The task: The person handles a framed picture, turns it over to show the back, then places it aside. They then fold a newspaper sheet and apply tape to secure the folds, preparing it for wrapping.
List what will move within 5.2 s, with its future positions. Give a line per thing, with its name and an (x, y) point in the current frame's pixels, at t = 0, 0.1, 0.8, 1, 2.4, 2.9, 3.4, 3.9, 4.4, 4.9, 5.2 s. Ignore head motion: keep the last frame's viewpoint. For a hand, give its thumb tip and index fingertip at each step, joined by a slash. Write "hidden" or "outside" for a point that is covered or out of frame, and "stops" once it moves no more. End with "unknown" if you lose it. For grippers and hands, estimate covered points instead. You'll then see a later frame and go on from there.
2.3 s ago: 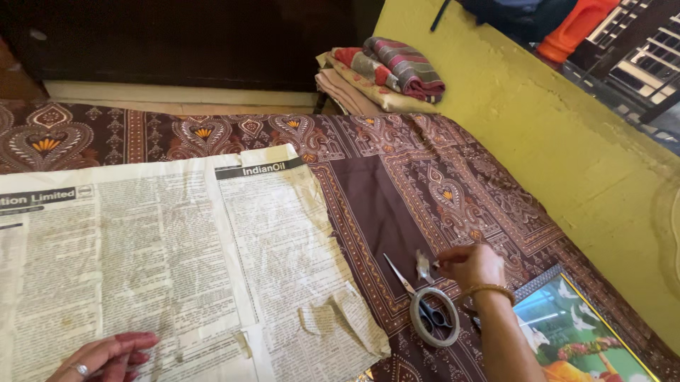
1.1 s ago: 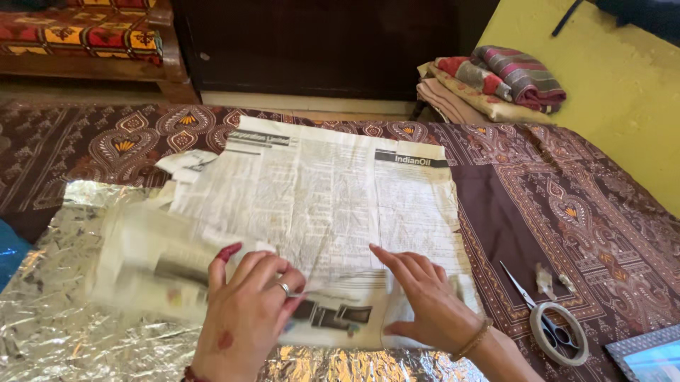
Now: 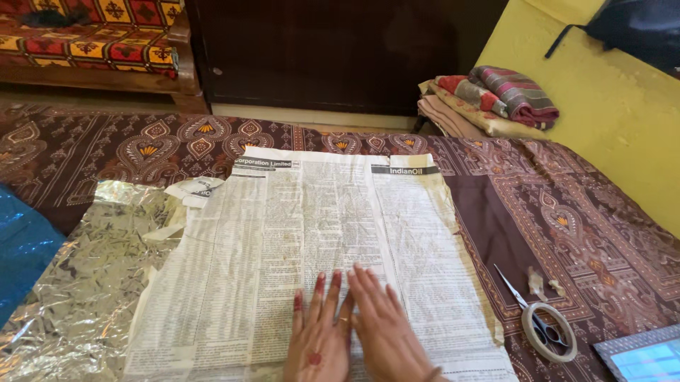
newspaper sheet: (319, 281) (317, 276) (309, 273) (329, 272) (467, 136) (425, 190) (366, 249) (319, 267) (313, 271) (311, 253) (311, 253)
left hand: (343, 321)/(348, 286) (345, 309)/(336, 271) (202, 328)/(168, 299) (206, 325)/(195, 307) (278, 220)/(261, 193) (207, 210)/(218, 202) (190, 234)/(198, 231) (176, 249)/(170, 250) (178, 254)/(164, 252) (361, 261)/(358, 247) (367, 263)/(361, 252)
right hand: (355, 313)/(353, 270) (342, 313)/(348, 272) (349, 326)/(361, 298) (295, 373)/(298, 351) outside (644, 111)/(620, 121) (529, 209)/(527, 219) (527, 233)/(513, 241) (507, 239)/(499, 230) (411, 263)/(399, 226) (396, 279)/(390, 226)

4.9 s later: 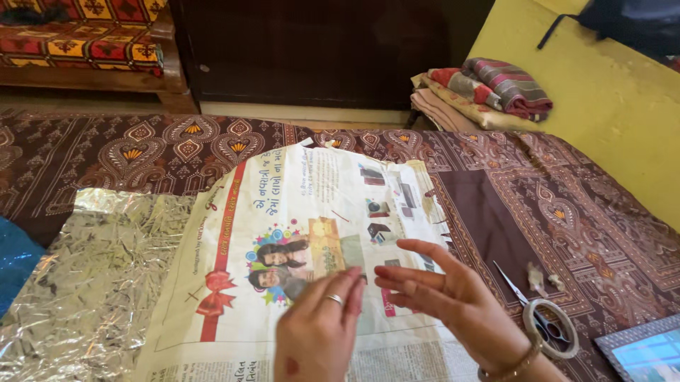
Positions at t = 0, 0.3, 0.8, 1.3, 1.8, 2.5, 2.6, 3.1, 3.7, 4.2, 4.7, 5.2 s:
small clear tape scrap: hidden (365, 276) (356, 281) (363, 290) (375, 290) (395, 291) (391, 291) (387, 288) (498, 286) (550, 285) (537, 284) (574, 270)
left hand: (357, 283)/(353, 268) (363, 285)/(356, 274) (358, 288)/(347, 267) (357, 281)/(350, 274) (359, 289)/(354, 278) (391, 297)/(384, 287) (389, 300)/(382, 291) (379, 295)/(378, 287) (350, 288)/(346, 259) (338, 294)/(334, 273) (333, 295)/(334, 274) (296, 271)/(298, 252)
right hand: (408, 284)/(394, 242) (393, 302)/(385, 244) (385, 313)/(380, 254) (406, 292)/(389, 261) (444, 265)/(417, 245) (433, 258)/(403, 252) (450, 254)/(421, 243) (389, 309)/(388, 286) (492, 275)/(483, 273) (548, 285)/(542, 289) (535, 288)/(541, 286) (580, 274)/(583, 274)

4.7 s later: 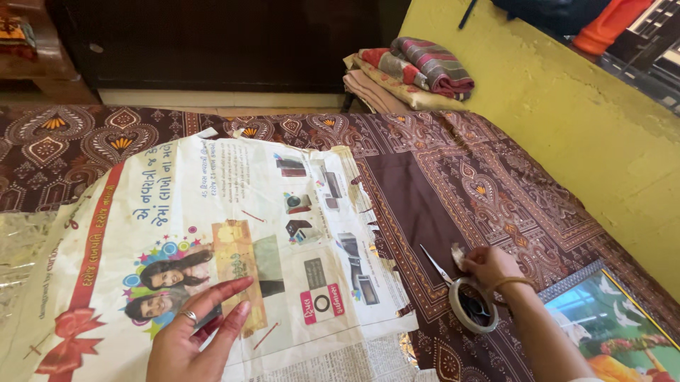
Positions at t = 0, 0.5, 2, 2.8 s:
newspaper sheet: (207, 278) (207, 278) (227, 293) (222, 291)
small clear tape scrap: (463, 261) (492, 246) (487, 251) (487, 251)
left hand: (244, 308)/(246, 284) (196, 287)/(199, 264) (34, 306)/(40, 315) (12, 303)/(10, 311)
right hand: (462, 265)/(468, 263) (497, 249)/(500, 248) (394, 254)/(401, 262) (388, 244)/(384, 247)

